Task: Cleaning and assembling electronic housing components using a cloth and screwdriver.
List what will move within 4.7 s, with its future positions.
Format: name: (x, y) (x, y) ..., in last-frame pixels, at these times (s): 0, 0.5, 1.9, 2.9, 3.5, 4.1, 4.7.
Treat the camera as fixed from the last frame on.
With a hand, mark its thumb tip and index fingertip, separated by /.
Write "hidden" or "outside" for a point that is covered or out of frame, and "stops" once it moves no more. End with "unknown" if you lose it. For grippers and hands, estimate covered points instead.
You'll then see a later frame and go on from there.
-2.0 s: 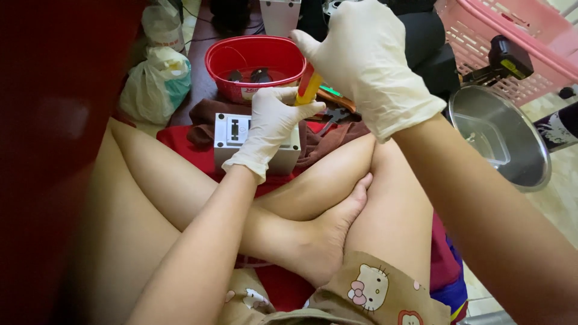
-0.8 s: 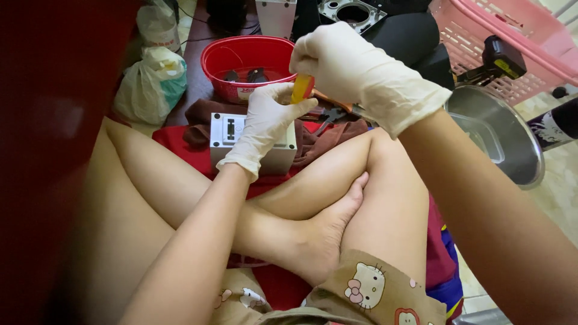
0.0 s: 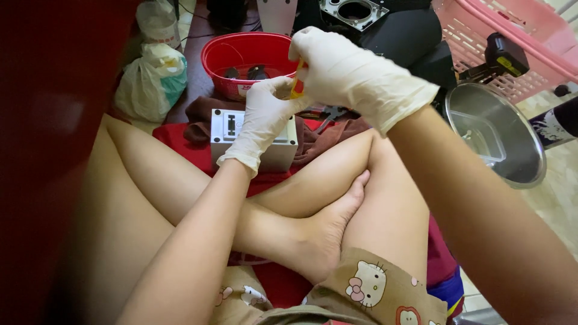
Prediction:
left hand: (308, 103)/(306, 82) (312, 102)/(309, 87) (316, 107)/(310, 92) (317, 107)/(311, 93) (314, 107)/(310, 92) (314, 108)/(312, 90) (316, 107)/(308, 102)
right hand: (303, 75)/(298, 60) (298, 71)/(288, 70) (300, 62)/(323, 54) (285, 60)/(324, 56) (291, 59)/(315, 66) (305, 75)/(309, 46) (297, 79)/(312, 48)

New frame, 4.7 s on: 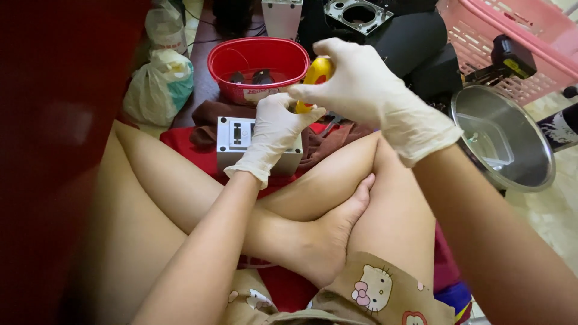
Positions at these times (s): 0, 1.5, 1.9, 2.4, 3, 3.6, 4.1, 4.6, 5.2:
yellow and red screwdriver: (310, 92) (328, 117) (328, 116) (333, 121) (328, 122) (334, 124) (330, 131) (325, 124) (321, 125)
left hand: (320, 114)/(311, 109) (317, 84)/(322, 93) (305, 122)/(321, 110) (338, 140)/(333, 118) (335, 137)/(332, 118) (342, 140)/(341, 119) (335, 135)/(334, 113) (329, 131)/(329, 120) (329, 138)/(330, 120)
right hand: (301, 87)/(316, 57) (315, 101)/(321, 83) (319, 103)/(325, 87) (330, 113)/(325, 97) (321, 103)/(349, 99) (332, 122)/(337, 106) (313, 98)/(356, 115) (316, 108)/(337, 102) (325, 137)/(313, 108)

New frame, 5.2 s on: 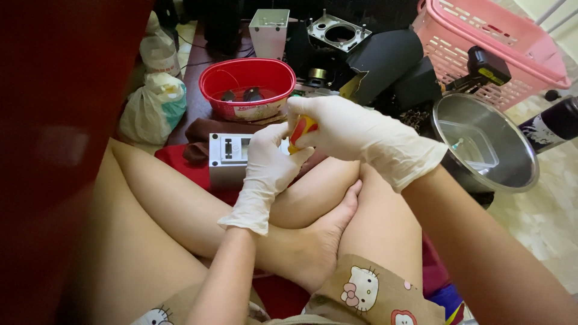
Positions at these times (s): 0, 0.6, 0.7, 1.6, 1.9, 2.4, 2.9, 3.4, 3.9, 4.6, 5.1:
yellow and red screwdriver: (298, 138) (305, 139) (307, 140) (309, 141) (310, 137) (322, 123) (321, 136) (325, 146) (324, 147) (317, 144) (319, 143)
silver speaker housing with terminals: (248, 160) (248, 160) (248, 160) (248, 160) (248, 160) (248, 160) (248, 160) (248, 160) (263, 171) (261, 172) (255, 166)
left hand: (307, 150)/(308, 132) (315, 144)/(306, 134) (318, 147)/(305, 131) (324, 145)/(316, 123) (318, 140)/(311, 127) (310, 142)/(312, 143) (330, 143)/(327, 143) (336, 163)/(322, 144) (335, 159)/(323, 150) (326, 156)/(320, 154) (315, 156)/(311, 142)
right hand: (301, 149)/(289, 122) (306, 125)/(312, 113) (313, 114)/(331, 111) (320, 138)/(305, 130) (298, 142)/(291, 129) (297, 107)/(328, 132) (313, 128)/(329, 122) (326, 150)/(321, 133) (310, 141)/(332, 139) (312, 139)/(319, 134) (318, 146)/(317, 139)

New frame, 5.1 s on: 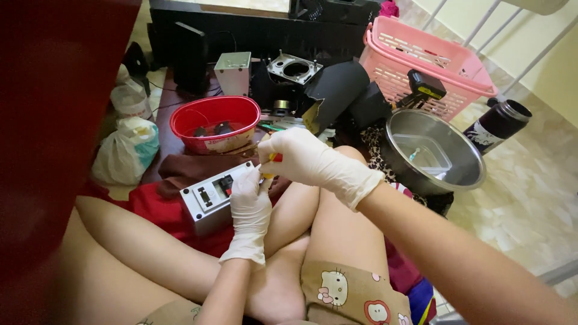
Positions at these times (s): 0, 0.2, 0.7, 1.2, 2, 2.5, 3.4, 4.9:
right hand: (266, 171)/(264, 165) (265, 182)/(265, 176) (276, 187)/(275, 185) (274, 190)/(284, 181) (252, 151)/(294, 162) (256, 161)/(267, 156) (266, 185)/(259, 164) (264, 166)/(283, 159)

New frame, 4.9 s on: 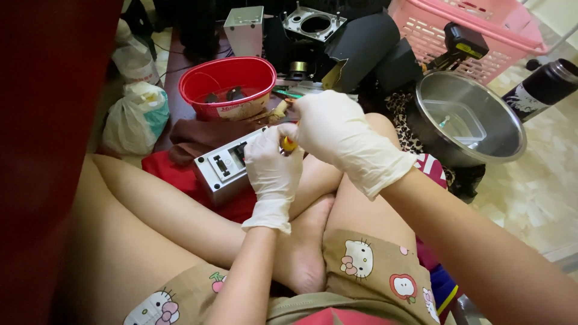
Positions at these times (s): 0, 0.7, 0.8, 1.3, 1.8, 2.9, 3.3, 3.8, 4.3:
yellow and red screwdriver: (288, 143) (309, 118) (323, 113) (390, 118) (334, 128) (250, 145) (246, 143) (241, 128) (228, 115)
silver speaker housing with terminals: (235, 165) (250, 155) (250, 155) (258, 150) (270, 132) (242, 141) (241, 146) (237, 138) (230, 145)
left hand: (299, 143)/(289, 141) (289, 180)/(243, 104) (265, 189)/(208, 113) (254, 173)/(221, 138) (275, 155)/(239, 130) (241, 150)/(227, 135) (264, 157)/(222, 132) (251, 148)/(245, 137) (238, 154)/(240, 139)
right hand: (284, 130)/(305, 122) (300, 115)/(313, 101) (318, 104)/(331, 94) (434, 106)/(429, 112) (354, 112)/(358, 112) (235, 144)/(254, 138) (254, 154)/(236, 147) (235, 149)/(235, 124) (218, 121)/(244, 111)

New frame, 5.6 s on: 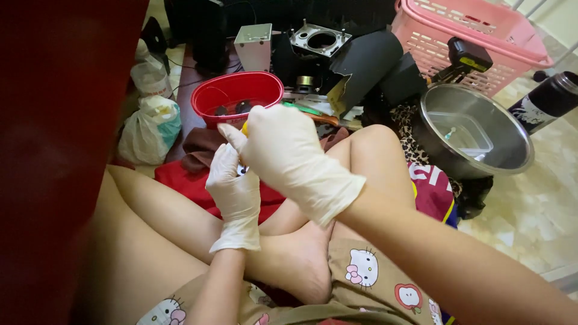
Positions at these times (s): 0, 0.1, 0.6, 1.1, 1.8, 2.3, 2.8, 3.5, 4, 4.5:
yellow and red screwdriver: (244, 140) (242, 152) (244, 151) (250, 158) (243, 151) (248, 151) (245, 150) (245, 145) (260, 105) (236, 116)
left hand: (252, 158)/(248, 143) (249, 154)/(248, 145) (256, 158)/(247, 143) (260, 156)/(240, 148) (253, 162)/(242, 141) (260, 164)/(244, 138) (252, 157)/(242, 151) (251, 152)/(244, 148) (219, 150)/(175, 131) (170, 154)/(183, 140)
right hand: (223, 136)/(259, 132) (231, 141)/(259, 133) (247, 158)/(234, 145) (224, 140)/(262, 128) (240, 149)/(240, 136) (251, 152)/(250, 140) (229, 141)/(268, 134) (235, 158)/(244, 114) (261, 86)/(272, 86) (229, 99)/(247, 93)

